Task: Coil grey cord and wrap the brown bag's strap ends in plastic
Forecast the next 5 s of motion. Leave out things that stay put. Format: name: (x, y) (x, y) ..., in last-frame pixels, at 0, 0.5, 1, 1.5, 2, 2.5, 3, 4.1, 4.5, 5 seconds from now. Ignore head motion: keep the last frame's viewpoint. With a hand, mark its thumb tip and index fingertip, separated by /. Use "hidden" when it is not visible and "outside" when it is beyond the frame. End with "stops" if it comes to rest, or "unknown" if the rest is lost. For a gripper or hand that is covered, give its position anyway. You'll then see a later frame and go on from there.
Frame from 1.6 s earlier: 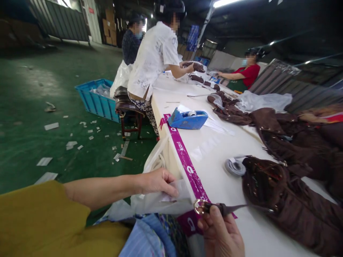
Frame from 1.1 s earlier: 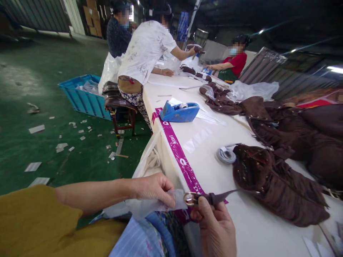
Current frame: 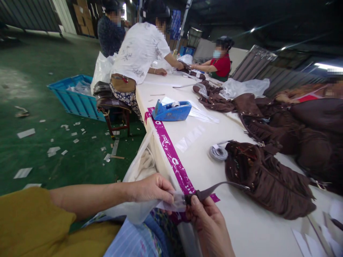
brown fringed bag with buckle strap: (268, 180) (271, 182) (279, 183) (282, 184) (279, 182) (276, 178) (278, 179) (278, 175) stops
clear plastic sleeve: (147, 208) (150, 212) (160, 217) (165, 220) (165, 216) (166, 204) (181, 216) (182, 198) (189, 187) (204, 178)
left hand: (176, 205)/(178, 206) (180, 205)/(182, 201) (192, 199)/(194, 208) (197, 202)/(193, 196) (196, 198)/(189, 193) (203, 181)/(203, 175) (208, 190)/(209, 188) (211, 185)/(216, 188) (225, 180)/(228, 184) (244, 185)/(247, 190)
right hand: (193, 197)/(190, 196) (193, 195)/(191, 193) (197, 195)/(194, 199) (202, 210)/(194, 211) (199, 200)/(196, 211) (200, 189)/(198, 200) (209, 199)/(205, 207) (218, 192)/(214, 202) (229, 186)/(224, 193) (246, 192)/(239, 198)

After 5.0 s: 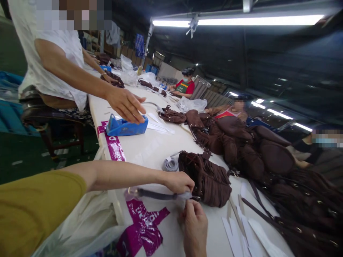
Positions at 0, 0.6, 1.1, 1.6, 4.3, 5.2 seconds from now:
clear plastic sleeve: (156, 195) (158, 202) (156, 204) (159, 206) (200, 203) hidden
bunch of white paper strips: (238, 230) (238, 230) (238, 230) (238, 230) (238, 230) (256, 181)
left hand: (187, 193)/(188, 197) (197, 204)/(192, 205) (197, 205)/(194, 207) (197, 206)/(192, 208) (195, 206)/(193, 210) unknown
right hand: (188, 199)/(184, 207) (207, 206)/(203, 207) (208, 229)/(204, 227) outside unknown

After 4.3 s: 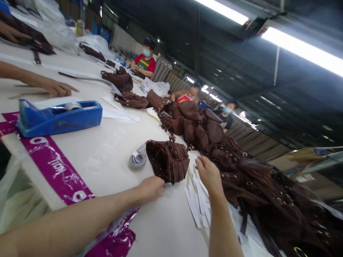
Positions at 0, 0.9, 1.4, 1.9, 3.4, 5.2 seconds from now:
brown fringed bag with buckle strap: (168, 161) hidden hidden (166, 161) (172, 173) (170, 164)
clear plastic sleeve: (167, 186) hidden hidden (129, 210) (137, 233) (213, 213)
bunch of white paper strips: (199, 189) (209, 159) hidden hidden hidden hidden

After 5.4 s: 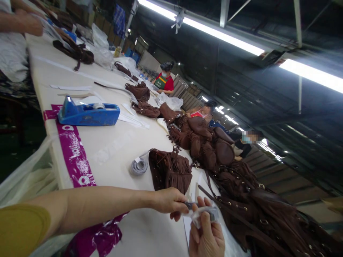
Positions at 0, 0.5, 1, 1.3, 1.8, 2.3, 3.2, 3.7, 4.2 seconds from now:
brown fringed bag with buckle strap: (170, 171) (169, 172) (171, 175) (172, 177) (173, 179) (172, 170) (171, 180) (171, 185) hidden
clear plastic sleeve: (204, 214) (187, 206) (180, 209) (179, 205) (179, 207) (179, 202) (186, 246) (183, 256) hidden
white and tan paper strip: hidden hidden hidden hidden hidden (193, 206) (208, 241) (198, 238) (199, 233)
left hand: (189, 213)/(183, 217) (185, 216)/(183, 219) (178, 206)/(178, 218) (182, 203)/(176, 212) (181, 207)/(175, 210) (173, 201)/(174, 201) (183, 236)/(182, 234) (180, 251)/(180, 247) unknown
right hand: (203, 210)/(205, 201) (183, 212)/(183, 199) (183, 220)/(177, 201) (178, 216)/(177, 196) (182, 238)/(171, 213) (198, 213)/(195, 212) (198, 237)/(191, 245) (188, 247)/(189, 255) (190, 242)/(190, 246)

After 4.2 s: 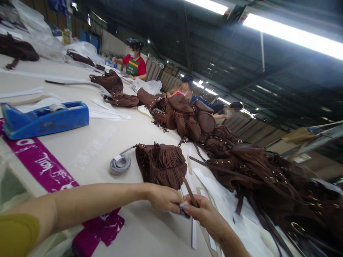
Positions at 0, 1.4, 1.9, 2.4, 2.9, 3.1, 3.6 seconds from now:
clear plastic sleeve: hidden (177, 189) (177, 195) (176, 195) (177, 192) (178, 193) (184, 202)
white and tan paper strip: (191, 194) (192, 226) (190, 227) (187, 222) (184, 203) (184, 203) (184, 196)
right hand: (184, 203)/(186, 206) (185, 206)/(183, 216) (182, 199)/(181, 209) (182, 203)/(183, 206) (185, 201)/(188, 199) (189, 223)/(190, 203) (186, 207)/(185, 205)

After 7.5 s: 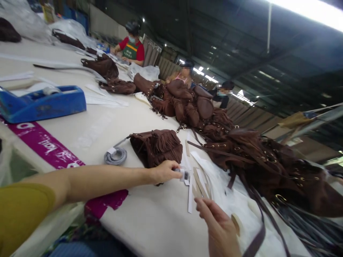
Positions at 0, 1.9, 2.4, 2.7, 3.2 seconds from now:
clear plastic sleeve: (183, 174) (181, 175) (184, 177) (186, 182) (185, 180)
white and tan paper strip: (182, 173) (180, 175) (183, 177) (184, 181) (183, 179)
left hand: (182, 177)/(183, 176) (180, 174)/(175, 178) (183, 178)/(180, 182) (184, 181)/(179, 185) (184, 182)/(179, 187)
right hand: (200, 206)/(201, 206) (178, 177)/(182, 180) (181, 178)/(186, 181) (183, 180)/(184, 183) (185, 184)/(183, 187)

